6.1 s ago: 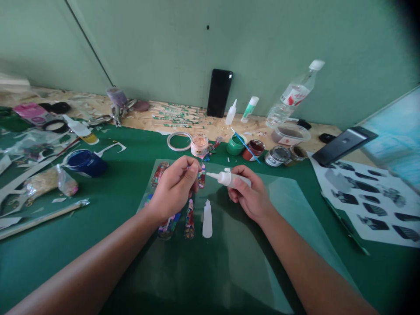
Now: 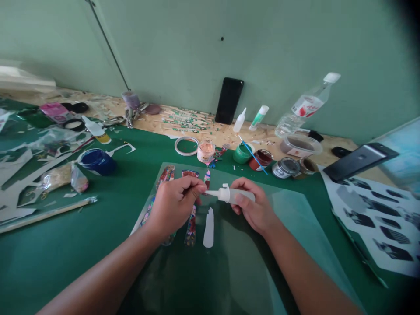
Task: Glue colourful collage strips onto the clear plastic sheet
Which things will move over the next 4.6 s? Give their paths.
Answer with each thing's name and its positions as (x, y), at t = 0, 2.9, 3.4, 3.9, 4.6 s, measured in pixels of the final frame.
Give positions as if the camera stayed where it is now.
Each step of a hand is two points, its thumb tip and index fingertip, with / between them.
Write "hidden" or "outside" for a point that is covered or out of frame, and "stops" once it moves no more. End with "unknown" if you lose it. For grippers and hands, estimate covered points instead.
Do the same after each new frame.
white glue bottle with yellow label: (235, 196) (238, 192) (234, 190) (240, 187) (212, 170)
right hand: (233, 194)/(231, 191) (235, 196)/(235, 189) (228, 202)/(229, 184) (243, 190)/(238, 191) (280, 170)/(241, 175)

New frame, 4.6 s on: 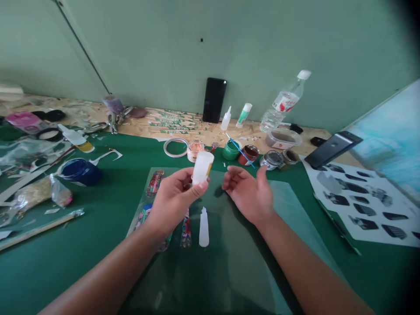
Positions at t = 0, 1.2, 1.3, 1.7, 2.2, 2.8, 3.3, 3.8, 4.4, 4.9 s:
white glue bottle with yellow label: (201, 169) (226, 183) (226, 183) (220, 179) (221, 177) (222, 181) (219, 183) stops
left hand: (209, 182)/(207, 175) (185, 168)/(192, 162) (180, 167)/(190, 161) (183, 181)/(196, 179) (190, 192)/(198, 187) (189, 194)/(195, 194) (190, 192)/(195, 194) (189, 192)/(195, 193) (190, 195)/(194, 195) (199, 213)/(195, 194)
right hand: (264, 162)/(230, 171) (221, 192)/(218, 179) (219, 191)/(217, 180) (213, 186)/(215, 174) (215, 175)/(218, 175) (217, 181)/(218, 174) (213, 182)/(217, 179) stops

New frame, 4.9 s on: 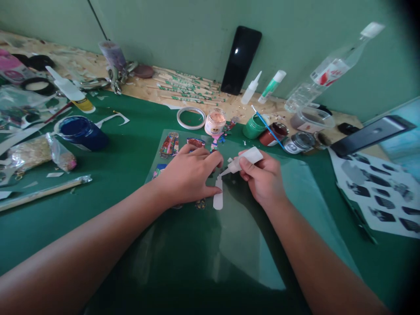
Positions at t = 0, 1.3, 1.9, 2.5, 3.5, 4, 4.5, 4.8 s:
right hand: (239, 158)/(241, 156) (238, 160)/(239, 156) (236, 162)/(238, 156) (237, 163)/(238, 157) stops

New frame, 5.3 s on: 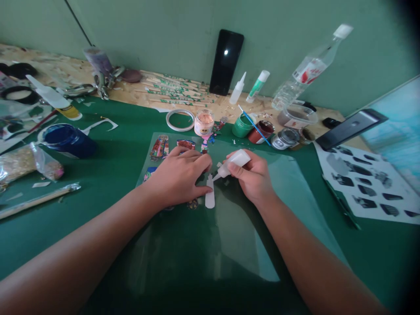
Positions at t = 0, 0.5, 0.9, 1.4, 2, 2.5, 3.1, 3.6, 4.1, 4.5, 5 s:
white glue bottle with yellow label: (234, 163) (234, 164) (233, 165) (233, 167) (232, 168) (232, 171) (231, 175) (230, 178) (228, 181) (226, 182) (225, 182)
right hand: (227, 163)/(228, 159) (227, 166)/(228, 161) (226, 168)/(227, 164) (226, 169)/(227, 165) (225, 172)/(227, 167) (225, 175)/(226, 170) (223, 180)/(224, 175) (222, 186)/(223, 180) (221, 191)/(221, 183) (218, 192)/(218, 183) (218, 194)/(217, 183)

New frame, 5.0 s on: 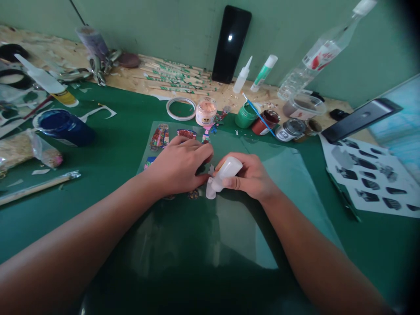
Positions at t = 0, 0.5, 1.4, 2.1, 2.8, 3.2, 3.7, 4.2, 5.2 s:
white glue bottle with yellow label: (226, 172) (226, 172) (228, 168) (229, 166) (230, 166) (231, 164) (231, 162) (232, 163) (233, 158)
left hand: (207, 173)/(206, 164) (204, 172)/(206, 164) (206, 172)/(205, 164) (208, 173)/(205, 164) (208, 176)/(205, 164) (207, 175)/(205, 164) (209, 182)/(214, 160) (210, 185)/(223, 155) (210, 186)/(221, 157)
right hand: (220, 184)/(218, 174) (218, 184)/(217, 172) (219, 178)/(220, 169) (222, 175)/(221, 166) (222, 174)/(222, 165) (221, 173)/(222, 163) (222, 171)/(224, 163) (223, 171)/(225, 165) (225, 162)/(227, 155)

